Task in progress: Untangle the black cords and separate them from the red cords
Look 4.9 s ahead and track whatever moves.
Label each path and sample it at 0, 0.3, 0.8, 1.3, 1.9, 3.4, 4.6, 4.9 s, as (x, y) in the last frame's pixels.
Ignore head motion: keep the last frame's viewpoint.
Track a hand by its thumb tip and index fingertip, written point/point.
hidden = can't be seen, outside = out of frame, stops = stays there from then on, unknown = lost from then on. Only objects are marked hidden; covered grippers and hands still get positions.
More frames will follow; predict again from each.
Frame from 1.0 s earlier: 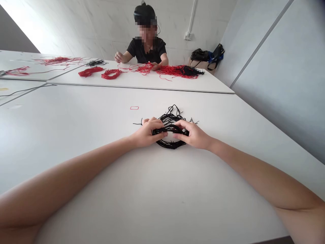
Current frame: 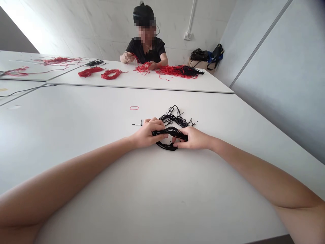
left hand: (169, 136)/(163, 138) (170, 142)/(165, 140) (168, 137)/(167, 138) (169, 137)/(166, 137) (170, 140)/(166, 138) (167, 130)/(161, 138) (165, 128)/(161, 139) (168, 112)/(156, 127)
right hand: (175, 147)/(174, 143) (173, 141)/(175, 139) (174, 151)/(175, 145) (172, 139)/(171, 135) (172, 136)/(173, 134) (171, 141)/(172, 140) (172, 131)/(175, 144) (166, 107)/(158, 126)

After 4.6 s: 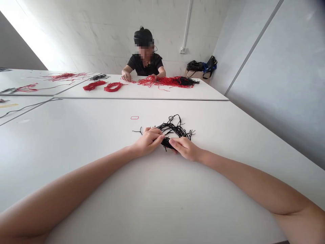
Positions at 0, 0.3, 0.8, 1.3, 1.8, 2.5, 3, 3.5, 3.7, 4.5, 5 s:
bundle of black cords: (169, 137) (172, 138) (155, 112) (192, 102) (186, 103) (196, 102) (230, 95) (260, 98) (251, 97) (206, 107) (220, 112)
left hand: (164, 137)/(161, 147) (166, 123)/(155, 137) outside/(105, 25) (191, 70)/(183, 81) (185, 66)/(181, 82) (177, 64)/(157, 74) unknown
right hand: (170, 140)/(174, 152) (163, 120)/(157, 136) (166, 48)/(153, 54) (202, 42)/(176, 40) (201, 39)/(176, 39) (200, 52)/(188, 51) (274, 28)/(268, 21) (269, 52)/(282, 39) (260, 44)/(262, 36) (200, 78)/(193, 91) (252, 25)/(235, 59)

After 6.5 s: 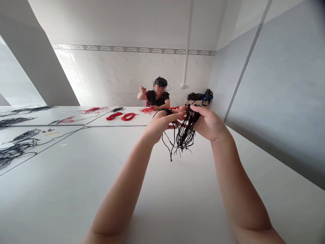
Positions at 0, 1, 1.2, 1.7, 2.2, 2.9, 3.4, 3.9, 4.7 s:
bundle of black cords: (184, 131) (188, 132) (189, 131) (227, 125) (209, 130) (187, 131) (188, 131) (202, 128) (181, 132)
left hand: (184, 114)/(185, 115) (172, 105)/(174, 106) (154, 100)/(157, 97) (132, 100)/(134, 93) (153, 100)/(165, 101) (186, 123)/(182, 125) (186, 124)/(184, 130) (147, 97)/(153, 99) (182, 110)/(185, 113)
right hand: (191, 105)/(184, 107) (186, 111)/(183, 112) (196, 106)/(193, 108) (238, 100)/(254, 100) (212, 102)/(209, 102) (183, 115)/(182, 113) (181, 116)/(182, 115) (212, 96)/(208, 100) (190, 105)/(181, 105)

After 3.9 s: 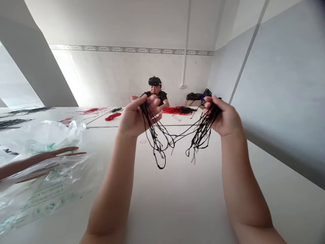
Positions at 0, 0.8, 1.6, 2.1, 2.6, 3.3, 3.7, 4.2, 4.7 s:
bundle of black cords: (202, 127) (181, 132) (181, 130) (136, 128) (151, 128) (175, 133) (176, 133) (159, 133) (130, 131)
left hand: (147, 96)/(152, 98) (182, 109)/(185, 112) (157, 99)/(159, 100) (124, 95)/(122, 91) (158, 102)/(163, 99) (190, 126)/(188, 122) (187, 120)/(186, 122) (154, 95)/(155, 99) (109, 89)/(112, 86)
right hand: (212, 95)/(208, 99) (190, 104)/(181, 104) (205, 98)/(197, 100) (235, 101)/(239, 96) (208, 101)/(205, 101) (190, 100)/(178, 101) (191, 99)/(177, 105) (206, 96)/(190, 100) (249, 98)/(241, 96)

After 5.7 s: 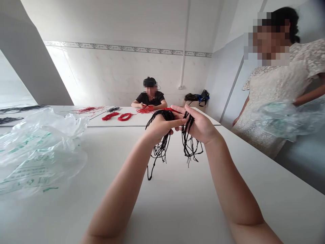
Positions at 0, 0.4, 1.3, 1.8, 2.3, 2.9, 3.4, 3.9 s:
bundle of black cords: (171, 133) (171, 134) (167, 132) (162, 131) (153, 132) (145, 132) (171, 137) (172, 139)
left hand: (189, 122)/(182, 124) (186, 121)/(184, 120) (168, 109)/(167, 111) (164, 103)/(162, 109) (152, 100)/(153, 102) (144, 98)/(148, 95) (183, 118)/(178, 121) (191, 130)/(181, 133)
right hand: (185, 104)/(170, 107) (183, 106)/(169, 111) (189, 104)/(176, 112) (191, 103)/(178, 112) (194, 102)/(181, 111) (212, 97)/(199, 101) (195, 99)/(178, 100) (199, 98)/(183, 96)

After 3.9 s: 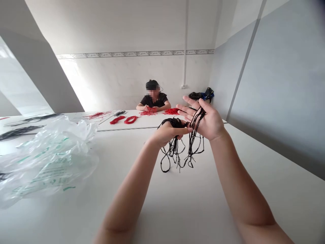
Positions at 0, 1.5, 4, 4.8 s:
bundle of black cords: (176, 139) (154, 139) stops
left hand: (194, 130)/(184, 133) (168, 123)/(163, 125) (168, 120)/(162, 130) (168, 120)/(164, 128)
right hand: (200, 98)/(184, 97) (204, 102)/(206, 104) unknown

